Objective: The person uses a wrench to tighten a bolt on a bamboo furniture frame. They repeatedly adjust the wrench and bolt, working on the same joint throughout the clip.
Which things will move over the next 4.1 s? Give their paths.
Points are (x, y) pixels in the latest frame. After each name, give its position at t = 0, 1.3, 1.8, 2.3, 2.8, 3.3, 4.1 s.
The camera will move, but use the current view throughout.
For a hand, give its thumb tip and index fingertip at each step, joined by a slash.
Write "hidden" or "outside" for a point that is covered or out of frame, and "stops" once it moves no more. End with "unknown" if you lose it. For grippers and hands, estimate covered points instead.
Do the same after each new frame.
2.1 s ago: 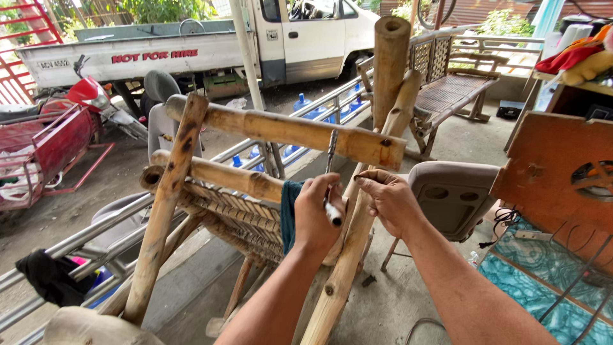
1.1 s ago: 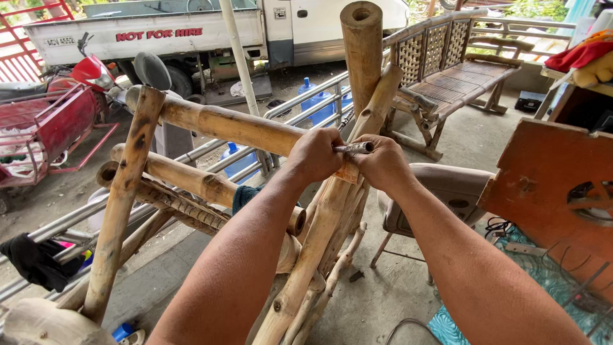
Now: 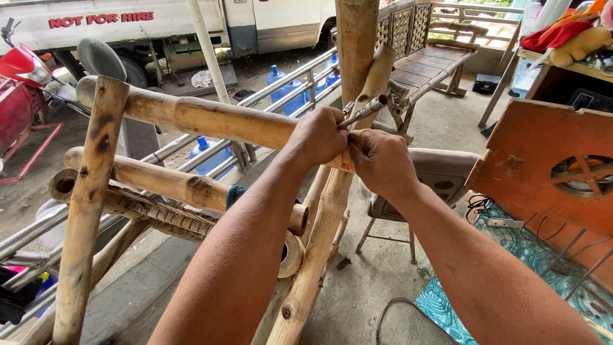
Y-shaped metal socket wrench: (347, 122) (332, 181) (329, 197) (329, 199) (330, 200) (327, 195) (329, 149)
left hand: (341, 137)/(344, 135) (333, 173)/(330, 156) (336, 193)/(325, 165) (331, 191)/(326, 165) (334, 194)/(325, 169) (328, 189)/(322, 167) (334, 153)/(342, 128)
right hand: (351, 144)/(347, 133) (350, 143)/(346, 135) (348, 144)/(348, 134) (346, 144)/(347, 135) (347, 143)/(348, 135) (349, 144)/(350, 132) (368, 141)/(364, 137)

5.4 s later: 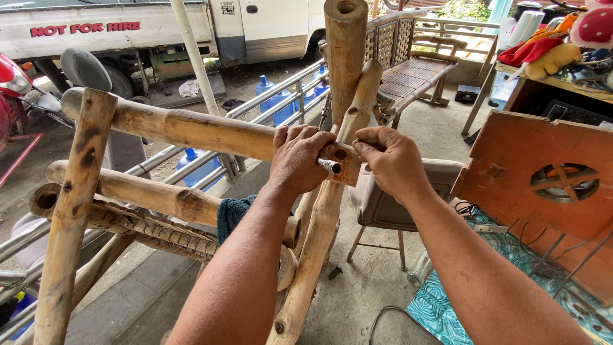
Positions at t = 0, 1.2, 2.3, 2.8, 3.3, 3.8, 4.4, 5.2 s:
left hand: (325, 164)/(335, 139) (329, 150)/(332, 137) (326, 146)/(332, 136) (324, 157)/(332, 135) (325, 151)/(333, 136) (328, 146)/(332, 135) (326, 158)/(333, 137) (329, 159)/(334, 137)
right hand: (359, 147)/(357, 140) (344, 155)/(335, 146) (343, 155)/(338, 149) (343, 156)/(334, 143) (348, 153)/(335, 147) (346, 154)/(338, 147) stops

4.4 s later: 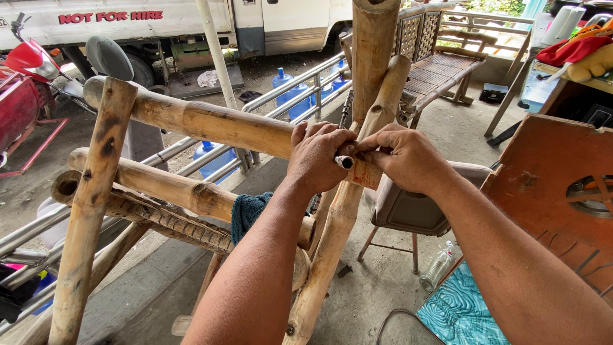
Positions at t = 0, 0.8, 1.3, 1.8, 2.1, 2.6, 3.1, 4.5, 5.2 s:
left hand: (345, 160)/(353, 138) (348, 161)/(354, 138) (348, 159)/(354, 138) (348, 149)/(356, 139) (347, 147)/(352, 138) (348, 147)/(352, 138) (348, 148)/(352, 137) (348, 152)/(352, 138) (348, 159)/(352, 137)

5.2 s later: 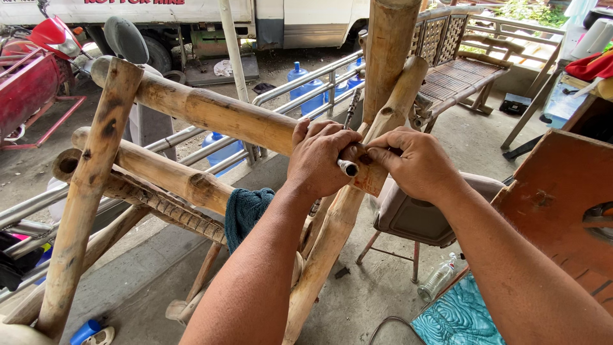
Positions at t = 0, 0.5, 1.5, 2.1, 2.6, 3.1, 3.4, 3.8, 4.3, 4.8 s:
left hand: (352, 162)/(359, 139) (351, 174)/(362, 140) (351, 164)/(361, 139) (350, 172)/(359, 140) (352, 163)/(361, 140) (352, 175)/(361, 141) (352, 173)/(362, 141) (353, 163)/(362, 141) (354, 173)/(361, 142) (354, 163)/(362, 138)

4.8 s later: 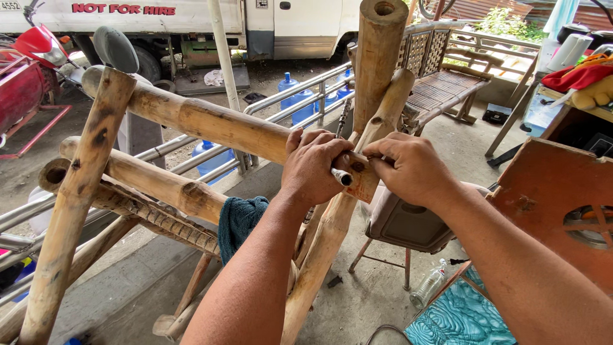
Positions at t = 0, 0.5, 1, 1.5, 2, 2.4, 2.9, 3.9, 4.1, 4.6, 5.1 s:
Y-shaped metal socket wrench: (339, 172) (338, 172) (338, 173) (337, 172) (339, 172) (341, 173) (341, 173) (339, 175) (338, 175) (326, 161) (299, 108)
small metal bolt: (367, 158) (364, 160) (360, 165) (363, 163) hidden hidden hidden hidden hidden hidden (353, 163)
left hand: (345, 171)/(352, 147) (342, 179)/(350, 147) (346, 162)/(351, 145) (341, 169)/(349, 147) (343, 177)/(351, 148) (344, 178)/(351, 149) (344, 181)/(352, 149) (345, 177)/(350, 153) (344, 176)/(350, 151) (341, 148)/(351, 138) (308, 155)/(310, 147)
right hand: (371, 162)/(364, 152) (372, 164)/(365, 158) (371, 170)/(364, 166) (371, 170)/(365, 161) (364, 166)/(356, 159) (363, 167)/(356, 157) (361, 167)/(362, 163) (359, 168)/(349, 162) (358, 167)/(357, 165) (357, 167)/(358, 165) (357, 168)/(360, 158)

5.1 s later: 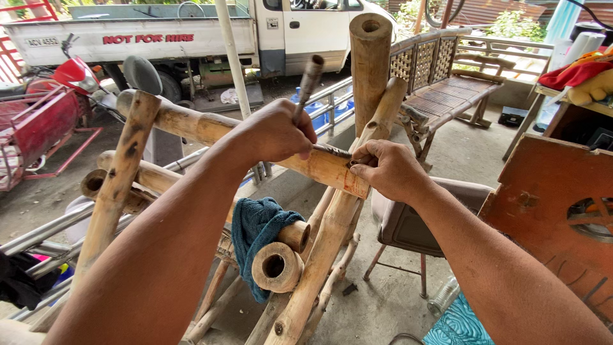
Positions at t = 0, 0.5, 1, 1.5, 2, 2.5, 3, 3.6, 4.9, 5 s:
Y-shaped metal socket wrench: (299, 115) (322, 103) (292, 94) (313, 95) (353, 97) (351, 90) (326, 89) (310, 106) (281, 114) (288, 109)
left hand: (308, 156)/(309, 149) (321, 136)/(324, 128) (306, 78)/(311, 70) (327, 77)/(332, 69) (356, 70)/(370, 74) (368, 63)/(378, 76) (350, 95)/(343, 92) (322, 127)/(316, 124) (305, 130)/(288, 130) (317, 124)/(298, 122)

